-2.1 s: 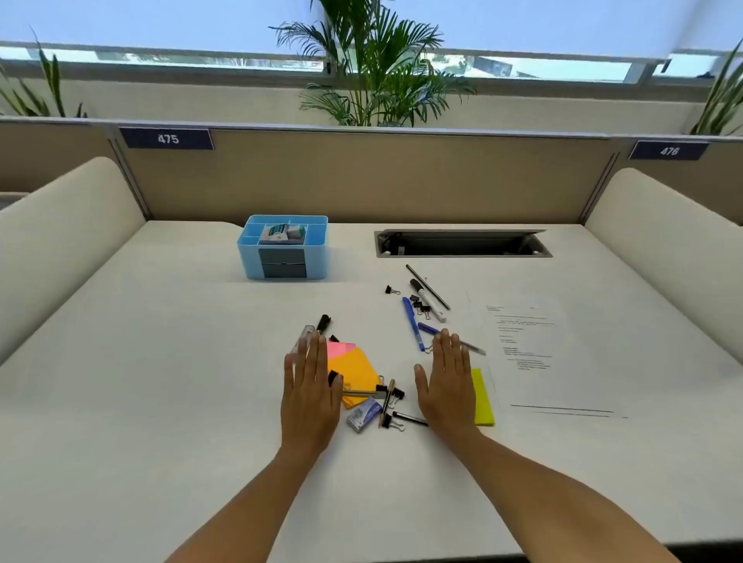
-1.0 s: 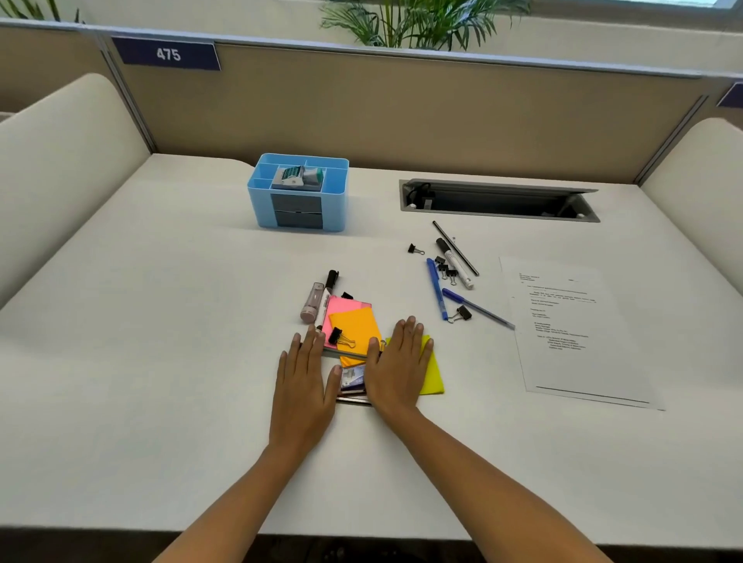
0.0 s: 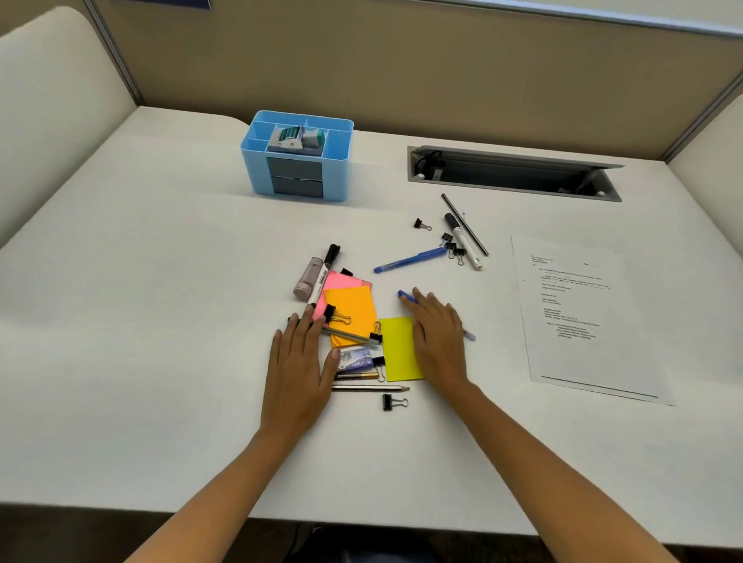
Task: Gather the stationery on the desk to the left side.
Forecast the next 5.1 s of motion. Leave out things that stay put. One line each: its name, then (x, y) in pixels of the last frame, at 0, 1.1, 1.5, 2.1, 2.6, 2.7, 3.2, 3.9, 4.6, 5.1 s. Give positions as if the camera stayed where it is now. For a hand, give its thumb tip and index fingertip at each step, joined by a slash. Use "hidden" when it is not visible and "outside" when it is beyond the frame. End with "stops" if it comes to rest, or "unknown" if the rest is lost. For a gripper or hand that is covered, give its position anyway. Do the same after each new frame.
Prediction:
orange sticky note pad: (351, 315) (324, 295) (324, 293) (324, 293) (310, 302) (309, 305) (306, 309) (240, 277) (213, 265) (210, 258)
pink sticky note pad: (340, 282) (314, 268) (316, 264) (316, 264) (306, 274) (305, 276) (305, 277) (247, 250) (219, 239) (220, 234)
yellow-green sticky note pad: (401, 348) (342, 343) (352, 336) (352, 336) (342, 354) (341, 355) (334, 355) (264, 314) (242, 295) (233, 291)
green-capped pen: (346, 334) (304, 314) (309, 312) (309, 312) (295, 323) (293, 323) (294, 325) (216, 286) (191, 278) (181, 265)
blue pen: (410, 260) (408, 257) (408, 257) (371, 245) (339, 291) (348, 299) (345, 301) (274, 263) (260, 269) (252, 256)
grey pen with blue cap: (432, 312) (367, 275) (373, 287) (373, 287) (373, 287) (373, 287) (373, 287) (373, 287) (373, 287) (243, 252)
white marker with black cap: (324, 273) (297, 264) (299, 261) (299, 261) (296, 264) (294, 264) (295, 264) (240, 237) (214, 227) (214, 227)
white marker with black cap: (463, 241) (463, 241) (450, 221) hidden hidden hidden hidden (287, 248) (273, 252) (267, 243)
dark pencil: (464, 224) (464, 224) (446, 201) (377, 219) (336, 261) (343, 267) (350, 263) (275, 233) stops
silver striped pencil: (369, 389) (339, 369) (339, 369) (339, 369) (343, 404) (341, 404) (275, 370) (187, 324) (160, 311) (158, 307)
small blue and white box: (354, 359) (282, 331) (281, 330) (281, 330) (267, 343) (268, 347) (270, 345) (193, 308) (164, 297) (157, 293)
translucent pinkish case: (308, 279) (281, 266) (283, 264) (283, 264) (279, 266) (278, 265) (278, 266) (226, 235) (199, 225) (199, 225)
black binder clip: (386, 336) (386, 336) (386, 336) (386, 336) (377, 343) (374, 345) (358, 330) (319, 296) stops
black binder clip: (376, 335) (350, 323) (351, 322) (351, 322) (340, 335) (339, 336) (335, 335) (269, 291) (240, 279) (236, 275)
black binder clip: (333, 313) (302, 297) (303, 295) (303, 295) (287, 304) (286, 305) (286, 306) (222, 275) (192, 263) (189, 256)
black binder clip: (392, 402) (352, 385) (206, 336) stops
black binder clip: (420, 224) (420, 224) (420, 224) (372, 241) (323, 258) (323, 259) (321, 259) hidden hidden hidden
left hand: (333, 350)/(321, 315) (324, 344)/(318, 310) (342, 352)/(323, 311) (342, 352)/(323, 312) (335, 349)/(317, 313) (332, 353)/(317, 317) (352, 388)/(341, 348) (268, 329)/(254, 306) (232, 310)/(221, 287) (215, 299)/(212, 284)
right hand: (418, 321)/(404, 295) (347, 329)/(348, 301) (447, 232)/(453, 209) (381, 247)/(372, 237) (336, 299)/(338, 268) (343, 308)/(347, 273) (336, 340)/(334, 293) (268, 307)/(262, 270) (306, 351)/(311, 302) (222, 312)/(220, 269)

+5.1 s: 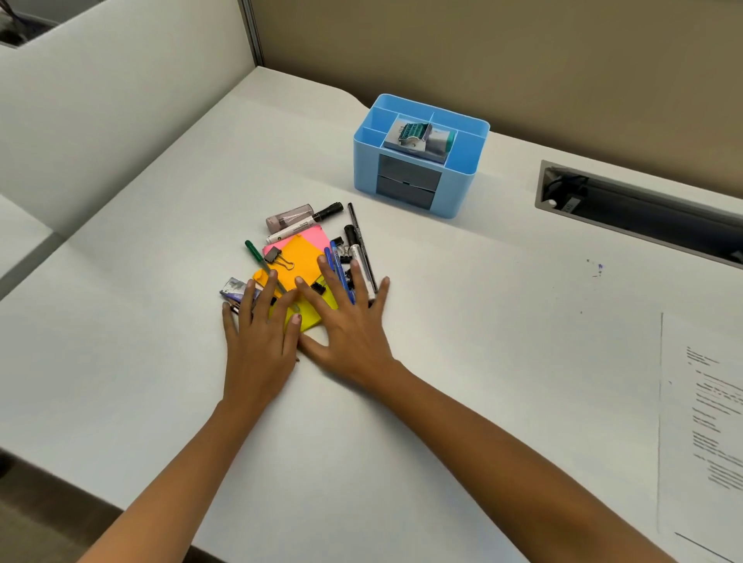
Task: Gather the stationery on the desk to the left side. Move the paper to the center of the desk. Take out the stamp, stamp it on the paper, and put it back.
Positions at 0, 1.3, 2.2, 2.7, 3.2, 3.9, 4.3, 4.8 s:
printed paper sheet: (706, 432) (727, 443) (525, 379) (502, 377) (469, 361) (487, 369) stops
grey pen with blue cap: (332, 267) (339, 290) (339, 290) (339, 290) (339, 290) (339, 290) hidden hidden
silver striped pencil: (233, 309) (256, 323) (256, 323) (256, 323) (256, 323) (256, 323) (256, 323) hidden
left hand: (292, 314)/(291, 291) (535, 450)/(528, 386) (519, 422)/(517, 371) (482, 415)/(476, 361) (449, 408)/(445, 355) (415, 347)/(429, 341) (385, 213)/(376, 185) (372, 180)/(368, 139)
right hand: (296, 328)/(304, 279) (658, 452)/(704, 428) (544, 407)/(594, 392) (607, 454)/(644, 425) (567, 441)/(608, 419) (539, 366)/(568, 337) (485, 231)/(500, 204) (451, 174)/(461, 157)

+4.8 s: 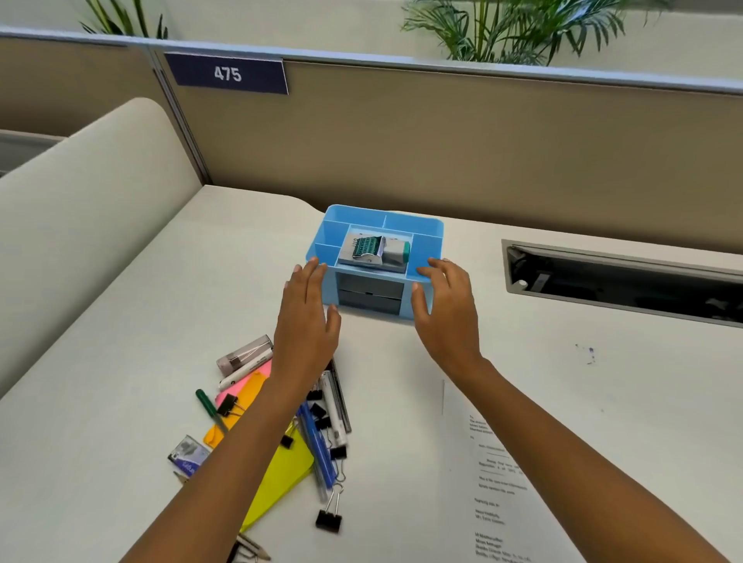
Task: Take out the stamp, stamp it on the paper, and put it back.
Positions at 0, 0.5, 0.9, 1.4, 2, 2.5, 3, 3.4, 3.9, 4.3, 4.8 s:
date stamp with teal handle: (380, 248) (380, 248) (385, 256) (420, 243) (428, 235) (415, 231) (386, 235) (381, 241) (379, 244) (379, 242) (374, 251)
grey ink pad lid: (371, 260) (371, 260) (368, 268) (374, 246) (379, 226) (379, 225) (370, 222) (367, 222) (366, 221) (365, 222) (376, 220)
left hand: (332, 304)/(321, 263) (330, 283)/(325, 254) (348, 267)/(356, 238) (346, 241)/(355, 238) (347, 210)/(345, 213) (349, 217)/(345, 212) stops
right hand: (415, 286)/(422, 266) (413, 276)/(420, 252) (405, 264)/(404, 248) (429, 254)/(433, 242) (439, 248)/(439, 235) (425, 235)/(430, 219) (391, 211)/(394, 197) (377, 220)/(385, 209) (375, 226)/(381, 217) (377, 221)/(386, 211) (365, 259)/(377, 237)

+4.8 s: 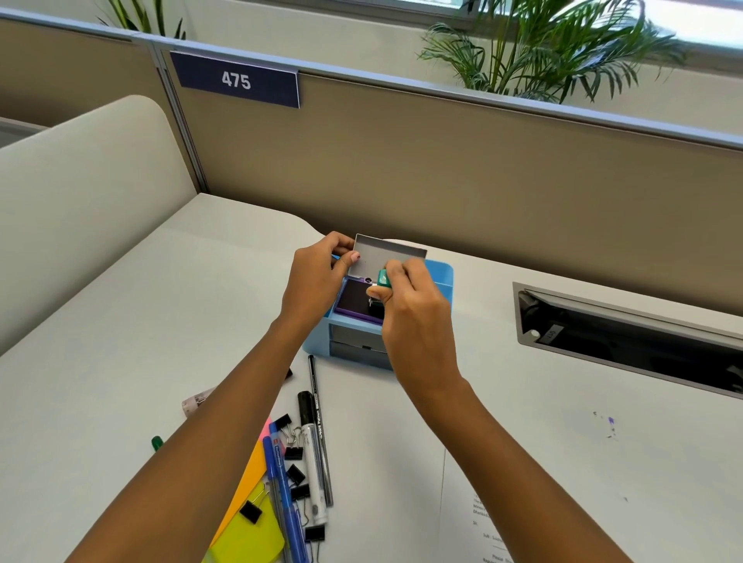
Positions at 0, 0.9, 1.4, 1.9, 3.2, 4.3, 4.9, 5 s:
date stamp with teal handle: (378, 290) (400, 280) (497, 310) (505, 337) outside outside outside outside
grey ink pad lid: (383, 254) (382, 257) (375, 283) (377, 302) (370, 294) stops
left hand: (354, 249)/(348, 243) (351, 250)/(345, 245) (332, 288)/(344, 267) (333, 316)/(339, 290) outside outside stops
right hand: (368, 300)/(384, 276) (401, 272)/(417, 257) (517, 306)/(515, 294) (535, 334)/(526, 324) outside outside outside outside

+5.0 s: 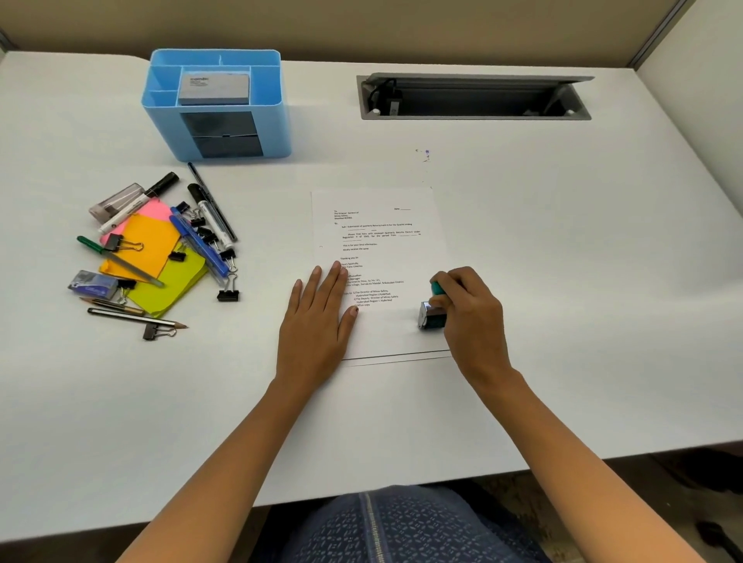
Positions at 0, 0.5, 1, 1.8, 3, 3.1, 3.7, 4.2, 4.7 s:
date stamp with teal handle: (433, 309) (435, 323) (472, 319) (446, 242) (237, 69) (233, 59) (212, 78) stops
left hand: (349, 306)/(339, 269) (349, 306)/(340, 270) (344, 304)/(335, 268) (348, 305)/(343, 266) (330, 289)/(313, 252) stops
right hand: (461, 300)/(441, 289) (462, 331)/(451, 312) (498, 344)/(483, 353) (465, 257)/(486, 234) (248, 58)/(253, 53) (240, 59)/(247, 52) (227, 81)/(226, 68) (246, 73)/(248, 53) (359, 209)/(357, 200)

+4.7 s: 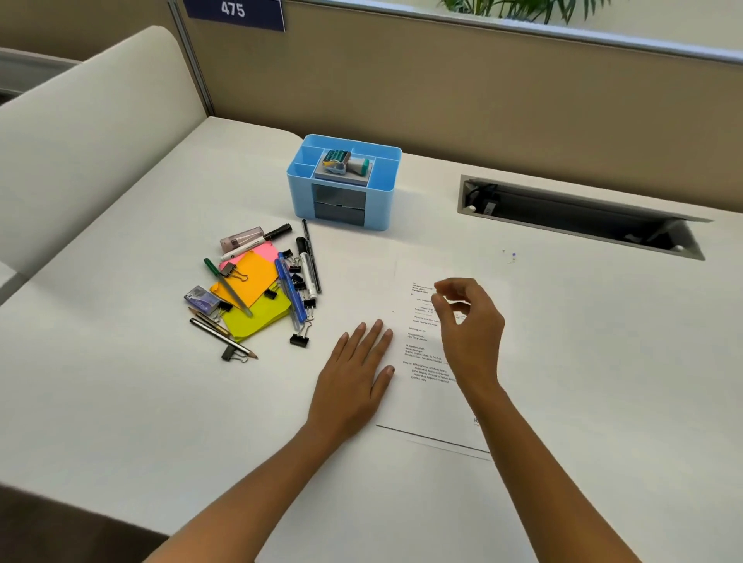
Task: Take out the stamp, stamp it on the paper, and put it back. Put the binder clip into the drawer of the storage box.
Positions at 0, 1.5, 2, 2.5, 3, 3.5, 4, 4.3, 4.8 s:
translucent grey drawer: (339, 197) (339, 197) (335, 193) (327, 191) (320, 195) stops
black binder clip: (300, 339) (300, 339) (300, 339) (300, 339) (300, 339) (299, 339) (301, 335) (313, 281) (334, 192)
black binder clip: (271, 293) (271, 293) (271, 293) (271, 293) (271, 293) (271, 294) (273, 296) (272, 278) (326, 189)
left hand: (387, 364)/(386, 327) (281, 213)/(288, 190) (302, 190)/(306, 171) (296, 189)/(306, 169) (296, 193)/(297, 169) (268, 292)/(275, 284) (270, 299)/(270, 293) (268, 276)/(269, 270) (323, 190)/(324, 184)
right hand: (438, 300)/(438, 291) (330, 263)/(323, 248) (324, 222)/(334, 209) (321, 222)/(328, 210) (321, 245)/(327, 237) (295, 332)/(296, 323) (295, 332)/(293, 321) (312, 284)/(306, 268) (340, 187)/(331, 178)

